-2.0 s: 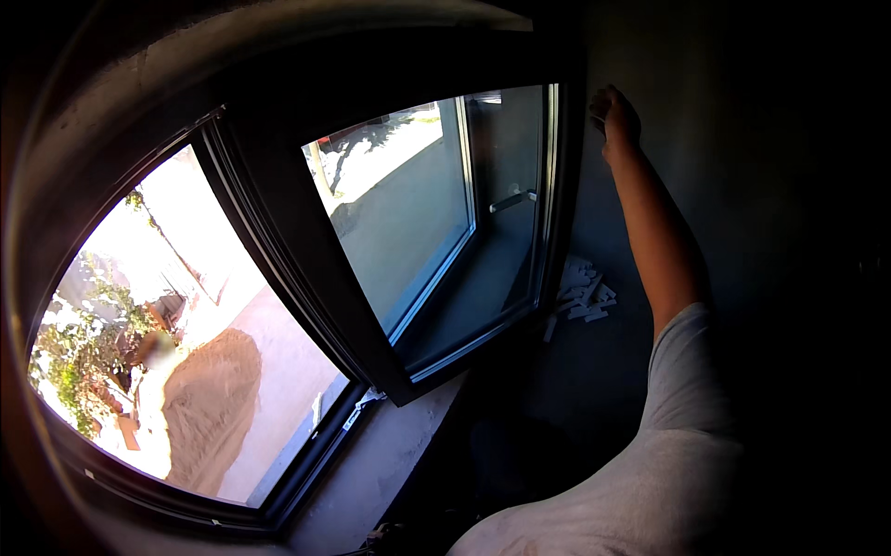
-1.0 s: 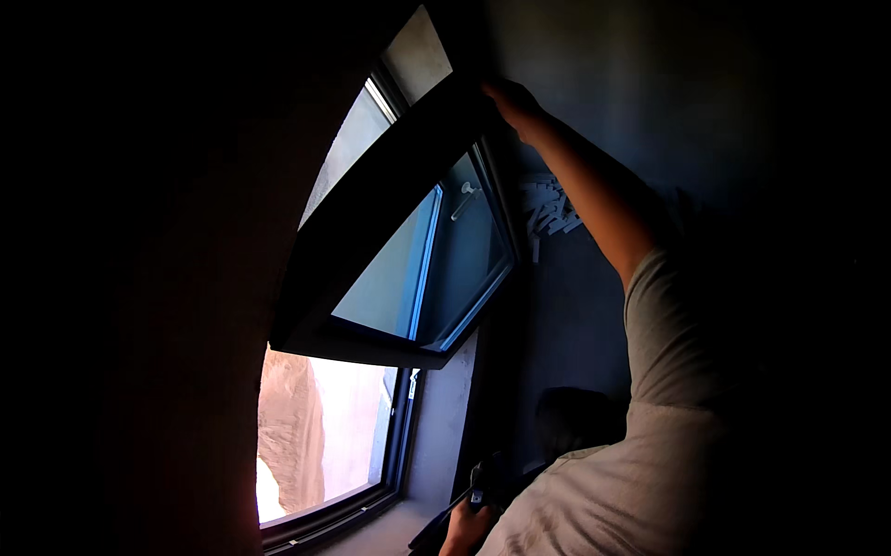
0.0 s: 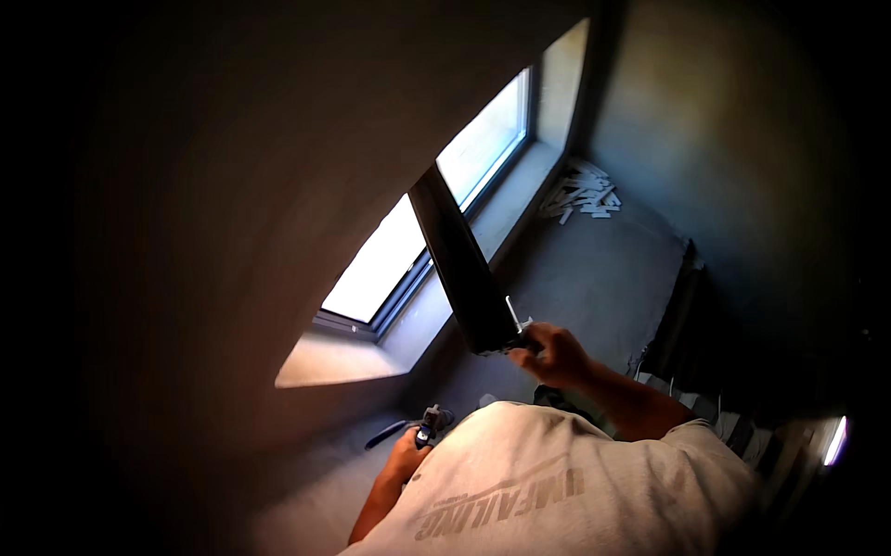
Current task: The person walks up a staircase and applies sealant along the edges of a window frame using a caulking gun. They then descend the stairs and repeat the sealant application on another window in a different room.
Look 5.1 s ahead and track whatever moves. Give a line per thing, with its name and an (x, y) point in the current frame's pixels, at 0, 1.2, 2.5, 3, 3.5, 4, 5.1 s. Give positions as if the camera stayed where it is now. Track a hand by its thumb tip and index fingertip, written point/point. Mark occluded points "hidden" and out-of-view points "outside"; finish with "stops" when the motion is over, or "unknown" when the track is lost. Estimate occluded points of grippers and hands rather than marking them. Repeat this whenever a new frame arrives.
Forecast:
blue caulking gun: (430, 424) (410, 395) (752, 189) (789, 205) (776, 233) (772, 255) (771, 299)
black-framed window sash: (459, 264) (326, 300) hidden hidden hidden hidden hidden
left hand: (431, 444)/(422, 429) (407, 415)/(402, 406) (747, 182)/(746, 182) (787, 198)/(786, 197) (776, 225)/(773, 221) (773, 250)/(770, 246) (771, 298)/(770, 295)
right hand: (517, 354)/(532, 349) (606, 426)/(604, 430) (724, 333)/(721, 335) (763, 347)/(759, 348) (737, 347)/(734, 345) (773, 356)/(769, 357) (768, 383)/(766, 384)

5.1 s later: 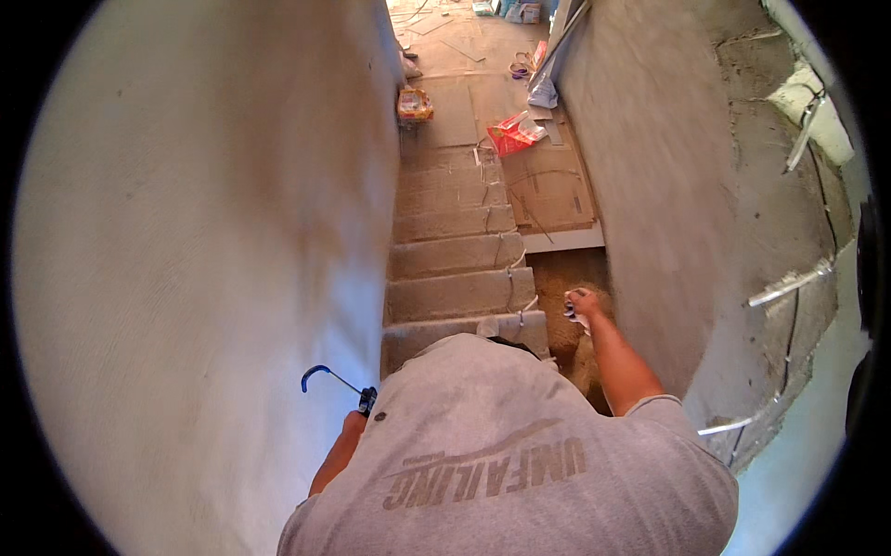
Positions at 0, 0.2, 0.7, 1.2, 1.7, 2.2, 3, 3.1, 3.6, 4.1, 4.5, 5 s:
blue caulking gun: (368, 400) (371, 359) (378, 274) (381, 210) (392, 189) (387, 149) (398, 120) (399, 111) (409, 94) (421, 57) (439, 31) (453, 12)
left hand: (371, 415)/(367, 417) (373, 374)/(370, 377) (375, 280)/(372, 284) (377, 219)/(374, 223) (391, 193)/(386, 197) (385, 153)/(383, 157) (400, 120)/(396, 123) (399, 114)/(395, 117) (409, 96)/(405, 97) (422, 63)/(419, 64) (436, 32)/(434, 32) (453, 12)/(451, 13)
right hand: (565, 293)/(566, 297) (574, 272)/(574, 279) (553, 252)/(553, 255) (510, 152)/(511, 156) (527, 169)/(528, 171) (472, 104)/(473, 107) (490, 107)/(490, 109) (477, 102)/(478, 104) (482, 70)/(482, 72) (492, 61)/(492, 62) (493, 57)/(492, 57) (517, 15)/(517, 17)

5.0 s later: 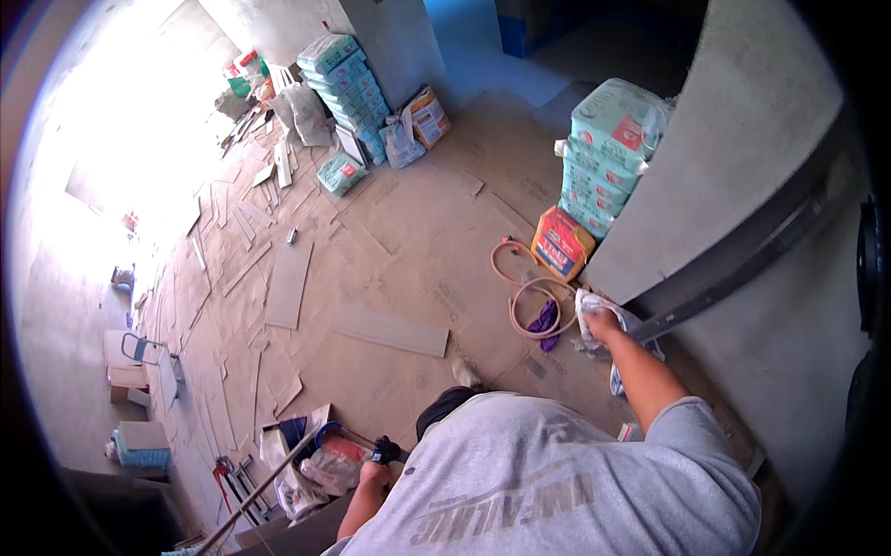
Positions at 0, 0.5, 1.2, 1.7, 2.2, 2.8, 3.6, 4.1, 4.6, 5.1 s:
blue caulking gun: (386, 450) (373, 290) (409, 69) (450, 42) (464, 17) (454, 4) outside outside outside outside
left hand: (390, 458)/(386, 457) (366, 297)/(365, 301) (403, 69)/(400, 75) (443, 43)/(441, 47) (461, 18)/(460, 21) (455, 3)/(454, 6) outside outside outside outside
right hand: (591, 315)/(594, 320) (554, 232)/(558, 239) (511, 33)/(515, 38) (564, 39)/(567, 43) (561, 17)/(563, 17) outside outside outside outside outside

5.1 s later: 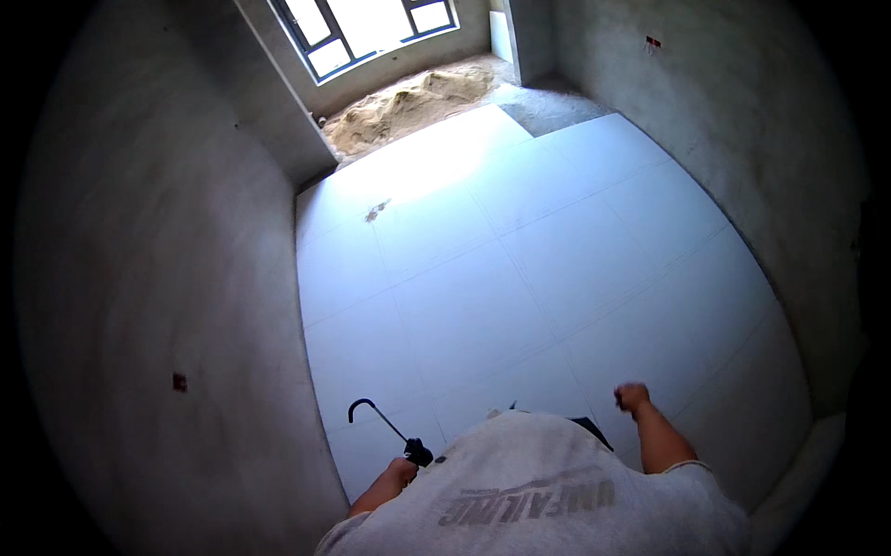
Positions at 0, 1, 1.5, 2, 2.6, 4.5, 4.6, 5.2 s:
blue caulking gun: (418, 453) (416, 245) (411, 147) (420, 103) (418, 72) (446, 38) (447, 39) (434, 40)
left hand: (414, 465)/(410, 470) (414, 254)/(408, 258) (414, 150)/(410, 154) (418, 104)/(415, 108) (419, 71)/(417, 74) (448, 36)/(446, 39) (449, 37)/(446, 40) (437, 38)/(436, 40)
right hand: (616, 402)/(617, 398) (542, 145)/(545, 145) (584, 196)/(586, 200) (509, 55)/(511, 58) (523, 73)/(522, 71) (486, 23)/(488, 24) (485, 22)/(487, 24) outside

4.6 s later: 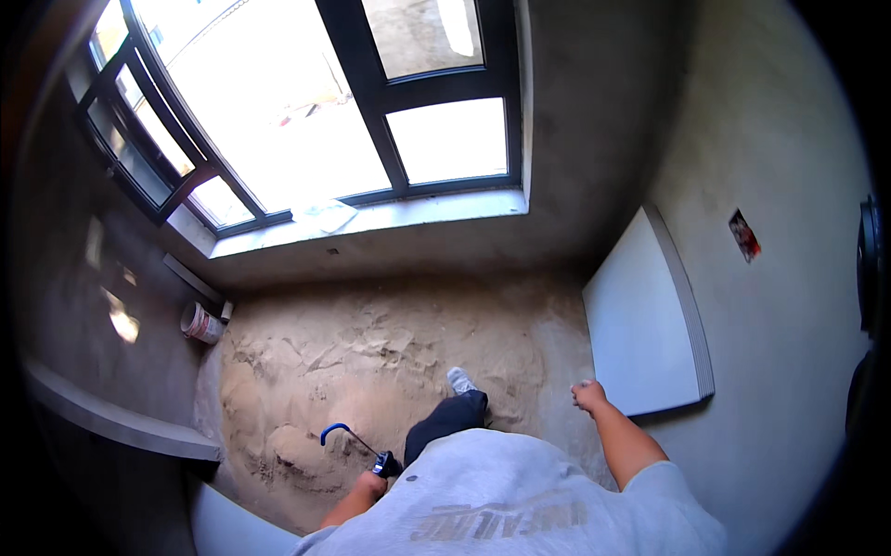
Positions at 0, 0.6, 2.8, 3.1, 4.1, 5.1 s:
blue caulking gun: (386, 464) (378, 385) (382, 384) (387, 375) (346, 319) (457, 135)
black-framed window sash: (425, 33) (425, 33) hidden (410, 6) (299, 94) (299, 94)
left hand: (382, 482)/(375, 481) (377, 407)/(372, 409) (389, 393)/(389, 399) (393, 396)/(394, 403) (352, 331)/(352, 337) (407, 167)/(421, 176)
right hand: (571, 390)/(574, 393) (544, 132)/(544, 137) unknown

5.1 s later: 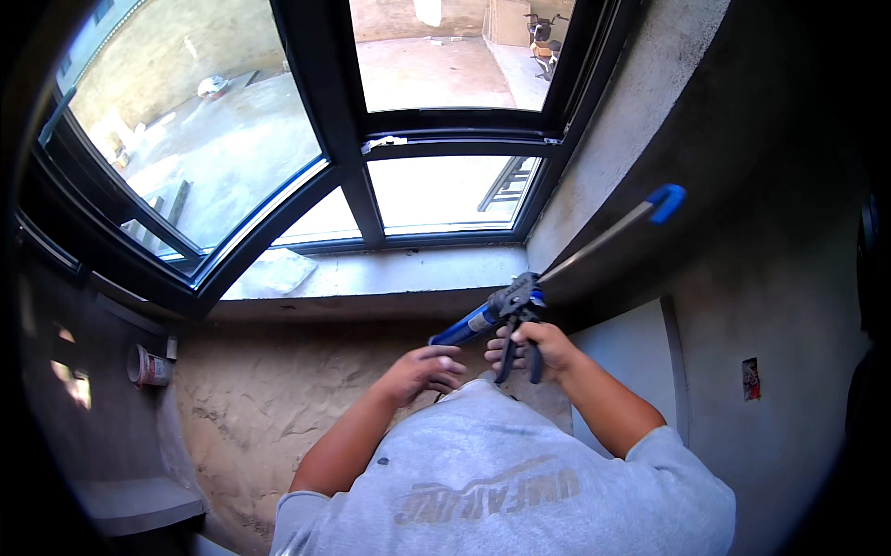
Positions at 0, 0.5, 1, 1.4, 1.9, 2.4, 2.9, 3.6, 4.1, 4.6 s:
blue caulking gun: (507, 303) (558, 283) (552, 265) (544, 250) (535, 246) (535, 219) (536, 187) (487, 141) (485, 119) (486, 128)
black-framed window sash: (188, 132) (202, 166) (187, 143) (178, 144) (190, 126) (238, 88) stops
left hand: (438, 361)/(449, 349) (265, 270)/(267, 271) (237, 264)/(235, 256) (245, 250)/(245, 236) (257, 239)/(256, 221) (440, 191)/(461, 200) (451, 140)/(463, 159) (408, 113)/(431, 134) (410, 101)/(435, 124) (411, 106)/(434, 125)
right hand: (516, 336)/(500, 335) (595, 333)/(562, 312) (590, 314)/(562, 289) (588, 304)/(559, 276) (580, 300)/(553, 272) (651, 307)/(617, 275) (630, 284)/(612, 254) (585, 194)/(577, 203) (603, 145)/(596, 170) (602, 168)/(596, 184)

